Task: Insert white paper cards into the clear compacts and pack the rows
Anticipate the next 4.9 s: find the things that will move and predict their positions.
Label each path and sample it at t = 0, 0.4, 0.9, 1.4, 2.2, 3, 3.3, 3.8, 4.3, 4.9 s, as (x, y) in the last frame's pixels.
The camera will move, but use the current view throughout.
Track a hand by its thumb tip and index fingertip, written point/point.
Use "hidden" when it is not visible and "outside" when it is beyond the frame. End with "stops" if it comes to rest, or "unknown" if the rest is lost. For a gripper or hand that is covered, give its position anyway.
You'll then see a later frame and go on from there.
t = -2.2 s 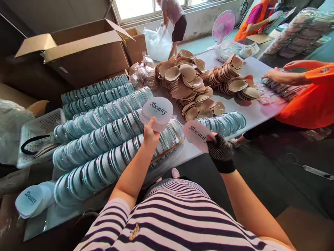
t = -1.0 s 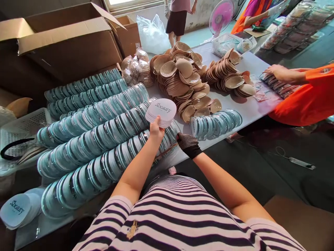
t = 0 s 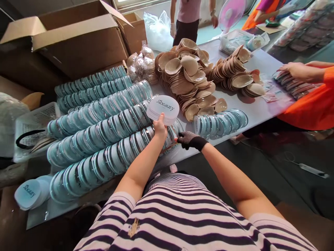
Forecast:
stack of white printed cards: (163, 109) (157, 116) (149, 115) (151, 114) (151, 114) (132, 121) (134, 121) (135, 122) (137, 123) (126, 130)
white printed card: hidden (166, 115) (184, 147) (171, 138) hidden hidden hidden hidden hidden hidden
white printed card: hidden hidden hidden hidden hidden (174, 136) (163, 146) hidden hidden hidden
left hand: (162, 113)/(158, 109) (163, 122)/(159, 117) (147, 118)/(143, 115) (150, 118)/(146, 114) (151, 119)/(148, 115) (133, 125)/(131, 122) (132, 125)/(130, 122) (133, 125)/(131, 121) (137, 126)/(134, 122) (129, 132)/(128, 129)
right hand: (174, 136)/(178, 139) (176, 118)/(176, 108) (192, 150)/(192, 148) (174, 139)/(177, 138) (164, 137)/(168, 142) (177, 144)/(182, 142) (166, 153)/(170, 151) (160, 145)/(162, 145) (151, 144)/(155, 148) (149, 135)/(154, 128)

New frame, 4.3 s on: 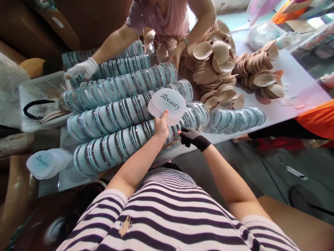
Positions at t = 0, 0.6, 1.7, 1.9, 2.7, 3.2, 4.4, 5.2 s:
stack of white printed cards: (167, 106) (157, 112) (150, 107) (152, 107) (62, 114) (117, 123) (141, 109) (142, 109)
white printed card: hidden hidden hidden hidden hidden (128, 121) (169, 151) hidden
left hand: (168, 109)/(164, 105) (161, 114)/(158, 111) (149, 111)/(144, 106) (151, 111)/(146, 107) (62, 124)/(64, 117) (122, 128)/(116, 122) (140, 112)/(138, 109) (141, 113)/(139, 110)
right hand: (179, 130)/(181, 134) (186, 120)/(188, 114) (171, 140)/(171, 141) (169, 137)/(170, 142) (179, 104)/(182, 95) (142, 125)/(143, 107) (173, 153)/(174, 149) (160, 143)/(160, 143)

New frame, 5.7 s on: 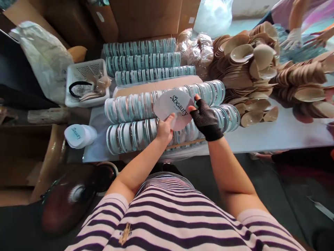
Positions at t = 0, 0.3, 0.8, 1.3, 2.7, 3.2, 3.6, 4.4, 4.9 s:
stack of white printed cards: (167, 108) (160, 110) (157, 107) (158, 109) (154, 112) (149, 114) (141, 107) stops
white printed card: (177, 109) (175, 111) (178, 152) (172, 134) hidden hidden hidden hidden hidden
white printed card: hidden hidden hidden hidden (162, 112) (166, 114) (163, 151) (158, 135) (159, 135)
left hand: (174, 112)/(169, 107) (169, 116)/(166, 113) (155, 111)/(153, 107) (156, 111)/(154, 107) (160, 116)/(157, 112) (154, 118)/(153, 115) (139, 110)/(137, 106) stops
right hand: (191, 110)/(193, 99) (182, 118)/(184, 113) (183, 158)/(184, 158) (173, 140)/(177, 140) (169, 117)/(175, 106) (170, 125)/(174, 119) (166, 159)/(168, 156) (160, 133)/(163, 134) (162, 141)/(164, 141)

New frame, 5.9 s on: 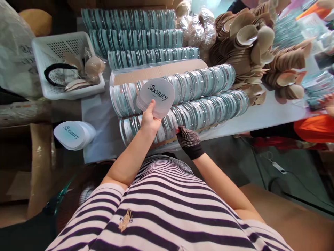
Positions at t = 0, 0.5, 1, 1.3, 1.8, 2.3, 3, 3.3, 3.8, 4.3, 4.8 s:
stack of white printed cards: (156, 97) (159, 97) (151, 101) (147, 104) (141, 98) (142, 99) (142, 100) (144, 101) (133, 102) (127, 100) (127, 100)
white printed card: hidden hidden (165, 99) (165, 102) (171, 143) (167, 139) hidden hidden hidden hidden hidden
white printed card: hidden hidden hidden hidden hidden hidden hidden hidden (144, 101) (163, 150) (153, 137)
left hand: (153, 99)/(152, 95) (157, 100)/(153, 95) (160, 106)/(157, 103) (160, 109)/(157, 107) (138, 100)/(133, 96) (139, 102)/(133, 97) (139, 102)/(134, 97) (142, 103)/(137, 98) (140, 107)/(137, 104) (121, 101)/(118, 97) (122, 103)/(118, 99)
right hand: (177, 129)/(177, 129) (172, 132)/(174, 136) (175, 113)/(179, 94) (173, 114)/(174, 110) (179, 153)/(179, 147) (171, 143)/(173, 137) (164, 136)/(164, 135) (164, 123)/(165, 124) (150, 112)/(159, 91) (169, 153)/(171, 146) (155, 138)/(157, 136)

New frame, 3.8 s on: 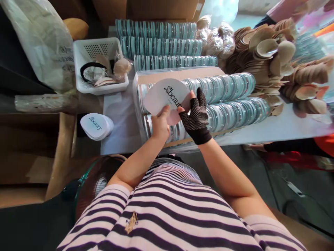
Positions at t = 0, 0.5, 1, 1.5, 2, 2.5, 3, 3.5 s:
stack of white printed cards: (162, 100) (155, 98) (154, 98) (154, 99) (146, 102) (144, 98) (138, 100) (142, 98)
white printed card: (173, 100) (182, 149) (172, 136) hidden hidden hidden hidden hidden
white printed card: hidden hidden hidden hidden (160, 103) (172, 147) (155, 135) hidden
left hand: (168, 105)/(164, 102) (151, 98)/(146, 95) (149, 100)/(145, 97) (149, 102)/(145, 98) (153, 105)/(150, 102) (139, 100)/(136, 96) stops
right hand: (178, 110)/(188, 91) (190, 152)/(190, 146) (175, 136)/(176, 136) (169, 140)/(168, 139) (171, 110)/(175, 95) (180, 151)/(180, 142) (155, 140)/(158, 135) (158, 140)/(156, 138)

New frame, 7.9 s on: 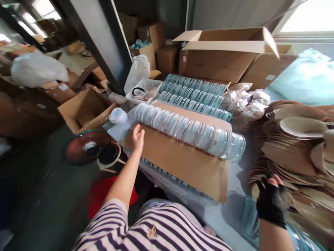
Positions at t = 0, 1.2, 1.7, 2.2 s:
row of clear compacts: (185, 130) (188, 136) (184, 131) (190, 121)
left hand: (142, 128)/(138, 124) (132, 112)/(139, 113) (135, 105)/(143, 108) (140, 104)/(146, 107)

